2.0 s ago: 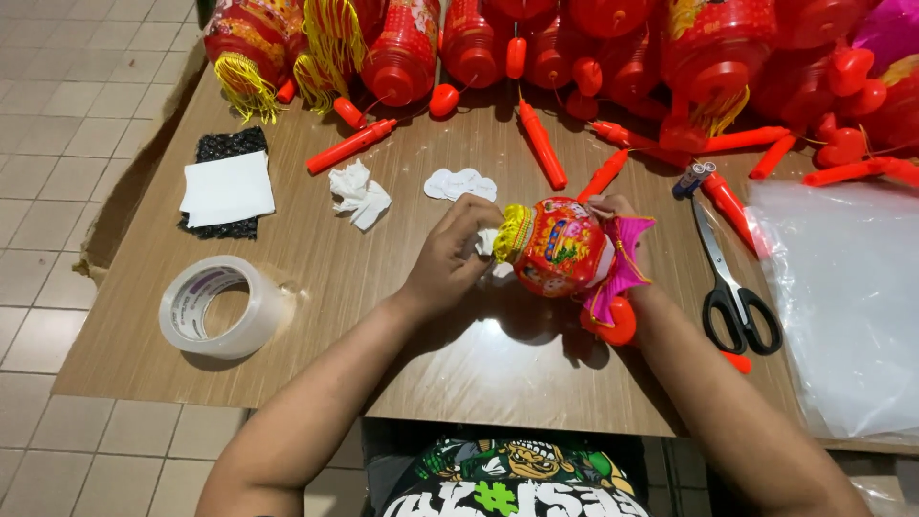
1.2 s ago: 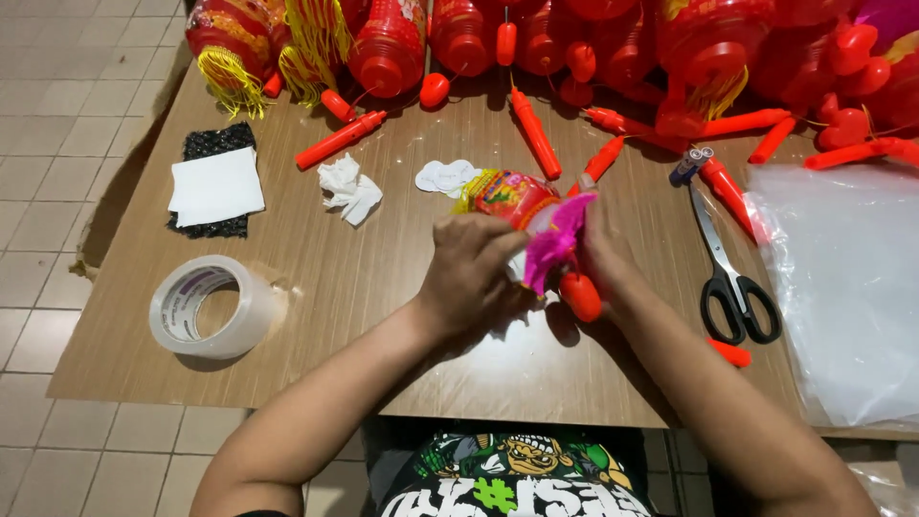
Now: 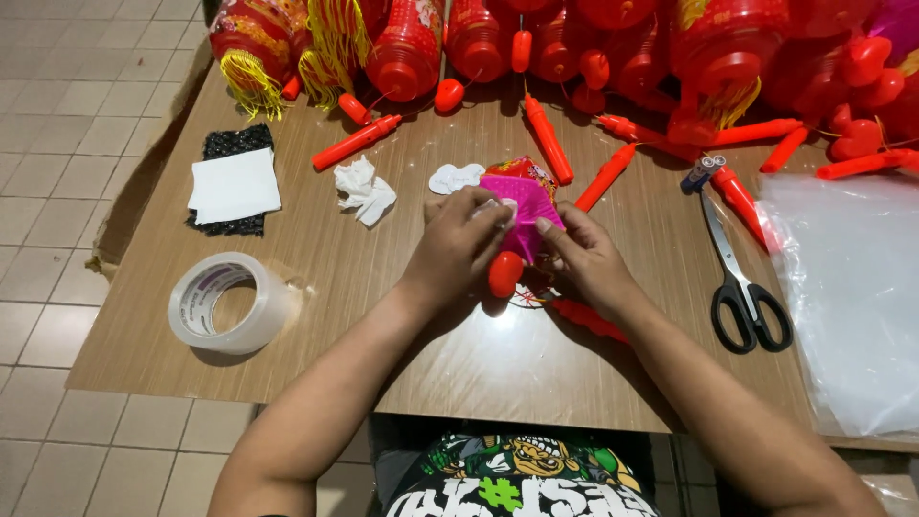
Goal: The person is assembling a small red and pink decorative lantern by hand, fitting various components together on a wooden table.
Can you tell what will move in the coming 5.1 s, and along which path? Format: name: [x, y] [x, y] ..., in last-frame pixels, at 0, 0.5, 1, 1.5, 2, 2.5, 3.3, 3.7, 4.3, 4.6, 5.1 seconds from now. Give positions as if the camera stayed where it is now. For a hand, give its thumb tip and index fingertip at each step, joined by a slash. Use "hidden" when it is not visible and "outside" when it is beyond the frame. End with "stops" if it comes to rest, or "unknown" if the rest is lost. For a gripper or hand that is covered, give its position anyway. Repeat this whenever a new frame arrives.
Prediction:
small red lantern with pink top: [520, 201] [535, 187] [517, 180] [532, 162] [516, 167] [522, 168] [513, 172] [520, 168] [498, 174] [475, 152] [459, 141]
crumpled white tissue: [505, 211] [516, 212] [529, 233] [532, 221] [530, 231] [503, 223] [525, 232] [518, 220] [497, 215] [447, 182] [517, 228]
red lantern handle stick: [589, 319] [589, 319] [589, 319] [589, 319] [589, 319] [589, 319] [589, 319] [589, 319] [589, 319] [536, 268] [534, 246]
left hand: [508, 228]/[509, 215] [514, 231]/[516, 213] [540, 263]/[538, 212] [542, 254]/[536, 192] [526, 244]/[540, 206] [504, 221]/[512, 209] [531, 248]/[540, 210] [517, 227]/[528, 193] [504, 228]/[503, 206] [451, 186]/[446, 173] [511, 242]/[527, 204]
right hand: [530, 220]/[525, 224] [563, 200]/[554, 200] [552, 220]/[535, 201] [550, 218]/[543, 187] [544, 220]/[529, 196] [548, 218]/[548, 194] [549, 220]/[535, 217] [556, 210]/[546, 204] [537, 231]/[527, 202] [536, 280]/[533, 245] [529, 241]/[513, 223]

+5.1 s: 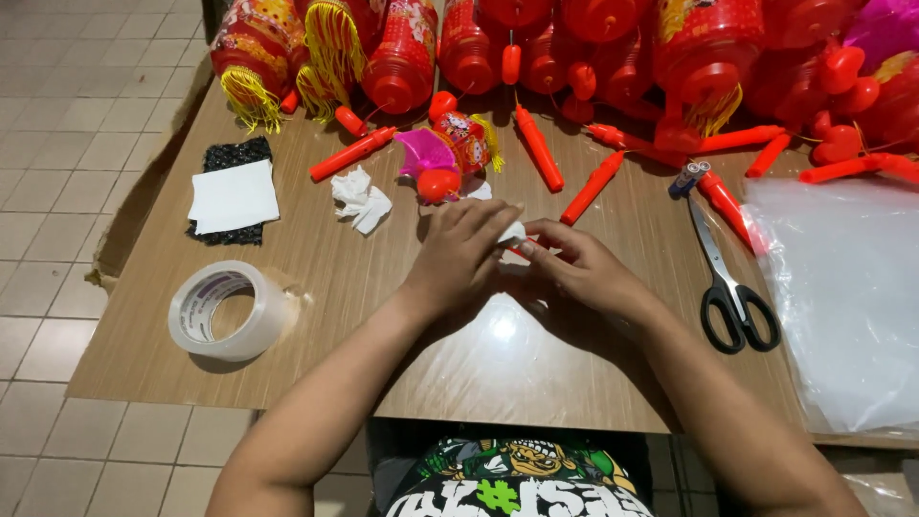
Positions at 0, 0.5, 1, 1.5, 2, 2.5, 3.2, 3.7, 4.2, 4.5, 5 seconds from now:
small red lantern with pink top: [451, 148] [451, 148] [451, 148] [451, 148] [451, 148] [454, 157] [469, 170] [480, 170] [489, 165] [500, 158] [498, 164]
crumpled white tissue: [510, 233] [477, 201] [487, 224] [484, 225] [472, 223] [491, 219] [505, 242] [483, 228] [470, 215] [448, 190] [456, 203]
red lantern handle stick: [523, 247] [503, 239] [520, 253] [519, 252] [500, 250] [519, 252] [524, 240] [510, 236] [505, 232] [512, 204] [498, 223]
left hand: [505, 247]/[519, 210] [471, 207]/[478, 203] [486, 221]/[481, 192] [482, 206]/[511, 208] [476, 205]/[487, 196] [517, 233]/[522, 205] [525, 252]/[521, 237] [503, 227]/[486, 250] [469, 206]/[453, 254] [433, 183]/[449, 188] [451, 190]/[472, 212]
right hand: [521, 244]/[505, 228] [521, 243]/[501, 241] [512, 254]/[493, 238] [518, 243]/[488, 248] [503, 265]/[481, 264] [519, 236]/[498, 281] [530, 234]/[530, 234] [546, 218]/[538, 209] [533, 228]/[538, 205] [558, 205]/[562, 200] [535, 228]/[544, 216]

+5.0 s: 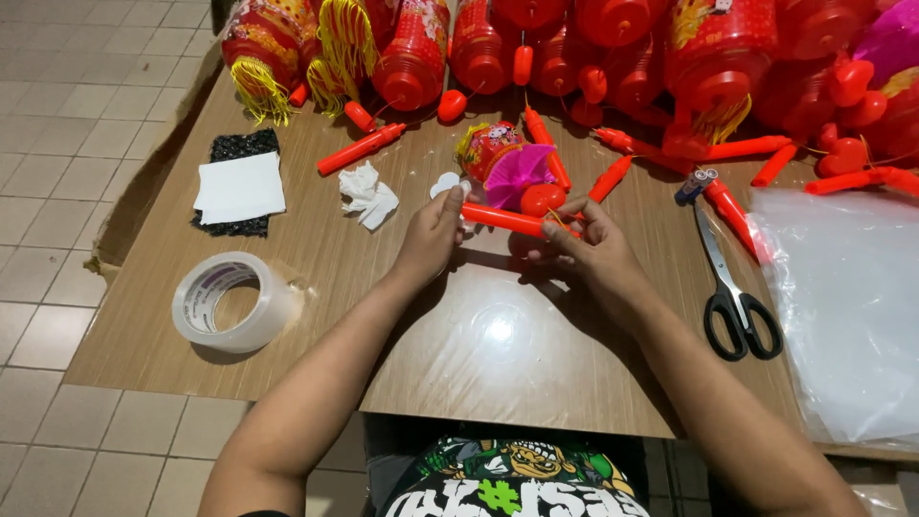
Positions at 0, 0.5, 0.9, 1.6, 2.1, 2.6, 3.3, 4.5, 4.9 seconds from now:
small red lantern with pink top: [508, 164] [492, 177] [483, 173] [536, 219] [535, 207] [536, 206] [531, 215] [546, 206] [545, 198]
crumpled white tissue: [464, 201] [410, 172] [458, 208] [473, 220] [509, 247] [508, 234] [441, 192] [422, 177] [498, 234]
red lantern handle stick: [513, 221] [484, 306] [484, 296] [479, 173] [479, 173] [479, 173] [479, 173] [479, 173] hidden
left hand: [460, 188]/[480, 210] [415, 163]/[426, 167] [473, 215]/[470, 205] [461, 239]/[478, 199] [520, 274]/[524, 253] [533, 281]/[531, 235] [464, 209]/[464, 191] [443, 185]/[442, 175] [510, 259]/[512, 230]
right hand: [543, 228]/[552, 217] [518, 295]/[518, 274] [527, 276]/[525, 267] [572, 214]/[562, 207] [575, 209]/[562, 204] [577, 207]/[564, 201] [582, 213]/[568, 208] [576, 209]/[566, 199] [560, 218]/[555, 242]

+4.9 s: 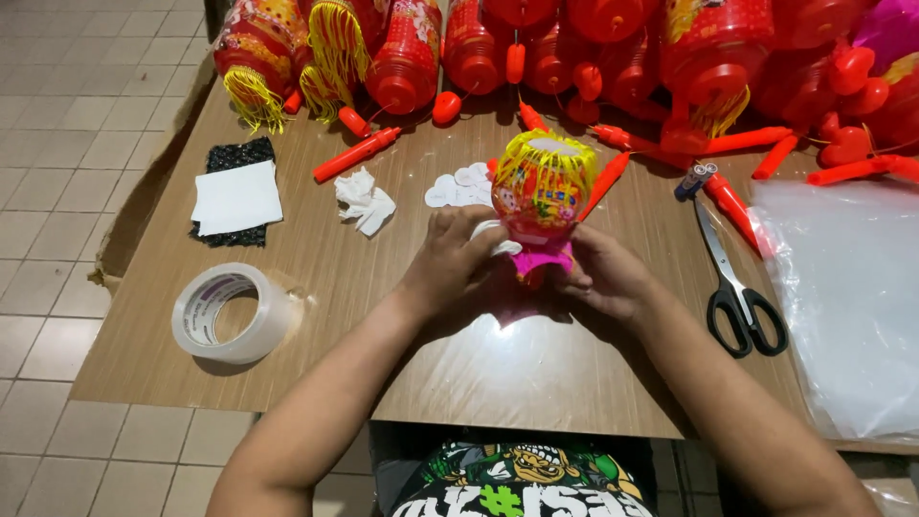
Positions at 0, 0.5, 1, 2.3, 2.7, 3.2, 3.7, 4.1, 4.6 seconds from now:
small red lantern with pink top: [541, 201] [513, 207] [516, 210] [511, 234] [518, 238] [522, 227] [521, 224] [538, 191] [527, 191]
crumpled white tissue: [495, 238] [469, 214] [511, 238] [493, 215] [493, 221] [521, 248] [505, 231] [489, 215] [488, 239]
left hand: [509, 263]/[509, 234] [490, 217]/[483, 220] [520, 261]/[534, 231] [487, 224]/[483, 214] [473, 235]/[485, 217] [502, 275]/[520, 245] [501, 235]/[499, 226] [483, 219]/[480, 210] [508, 238]/[496, 229]
right hand: [558, 220]/[553, 245] [535, 246]/[534, 227] [533, 238]/[526, 232] [532, 244]/[521, 239] [537, 237]/[529, 235] [535, 237]/[527, 232] [539, 233]/[531, 231] [559, 214]/[556, 213] [532, 230]/[536, 224]

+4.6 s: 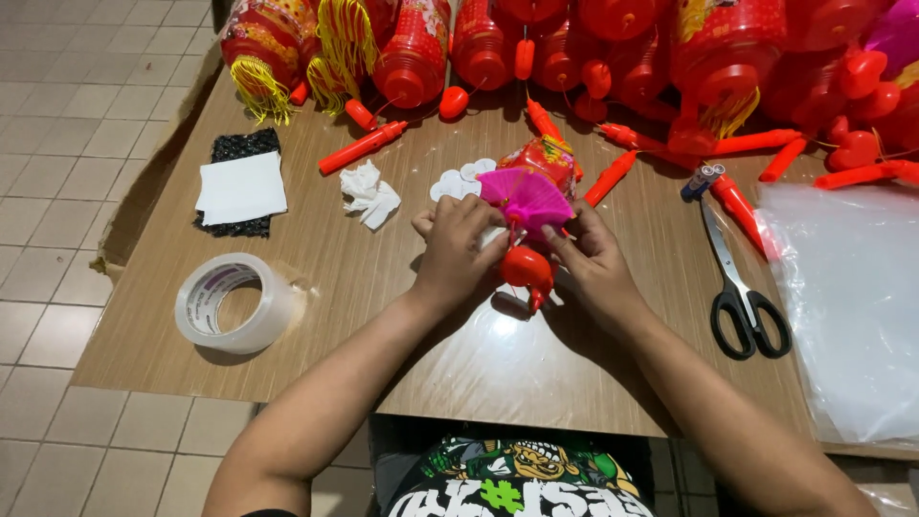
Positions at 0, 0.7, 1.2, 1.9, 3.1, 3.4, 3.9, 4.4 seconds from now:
small red lantern with pink top: [534, 187] [529, 196] [527, 199] [519, 216] [535, 239] [531, 244] [534, 211] [536, 200]
crumpled white tissue: [494, 234] [487, 225] [460, 207] [492, 205] [505, 222] [515, 235] [491, 213] [499, 218]
left hand: [514, 234]/[502, 225] [499, 215]/[485, 214] [471, 196]/[456, 193] [495, 219]/[479, 208] [492, 262]/[510, 227] [505, 252]/[521, 235] [501, 217]/[497, 214] [473, 202]/[464, 194]
right hand: [539, 226]/[543, 219] [543, 225]/[535, 210] [546, 221]/[540, 215] [536, 233]/[527, 228] [549, 241]/[544, 237] [532, 252]/[528, 244] [561, 216]/[557, 214] [569, 211]/[567, 206]

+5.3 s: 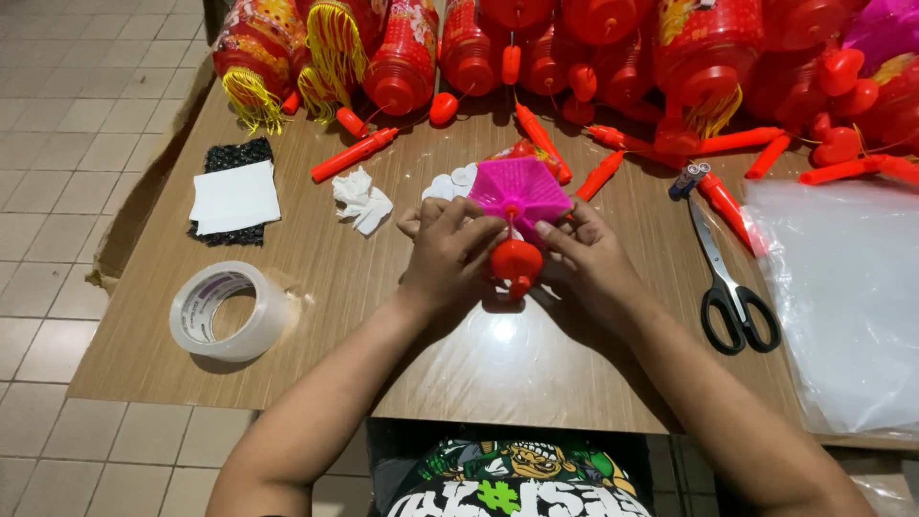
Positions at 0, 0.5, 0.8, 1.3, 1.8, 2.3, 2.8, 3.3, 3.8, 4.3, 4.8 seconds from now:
small red lantern with pink top: [520, 191] [543, 177] [512, 197] [508, 198] [501, 227] [492, 209] [480, 222] [540, 167] [541, 169] [541, 173] [537, 176]
crumpled white tissue: [505, 230] [510, 233] [513, 234] [518, 246] [485, 218] [440, 207] [448, 205] [387, 261] [352, 264] stops
red lantern handle stick: hidden hidden hidden hidden hidden hidden hidden [477, 225] [476, 232] [487, 253] [481, 234]
left hand: [505, 237]/[502, 227] [498, 238]/[492, 232] [499, 261]/[504, 241] [515, 243]/[514, 239] [485, 223]/[487, 211] [446, 193]/[441, 188] [455, 197]/[451, 192] [406, 246]/[400, 246] [472, 253]/[486, 233] [478, 261]/[486, 238] [485, 245]/[491, 220]
right hand: [524, 224]/[536, 211] [554, 208]/[563, 187] [536, 222]/[537, 213] [533, 233]/[524, 228] [527, 243]/[508, 233] [535, 242]/[517, 223] [521, 259]/[506, 236] [576, 209]/[563, 195] [578, 202]/[566, 193] [573, 208]/[559, 187] [564, 201]/[558, 177]

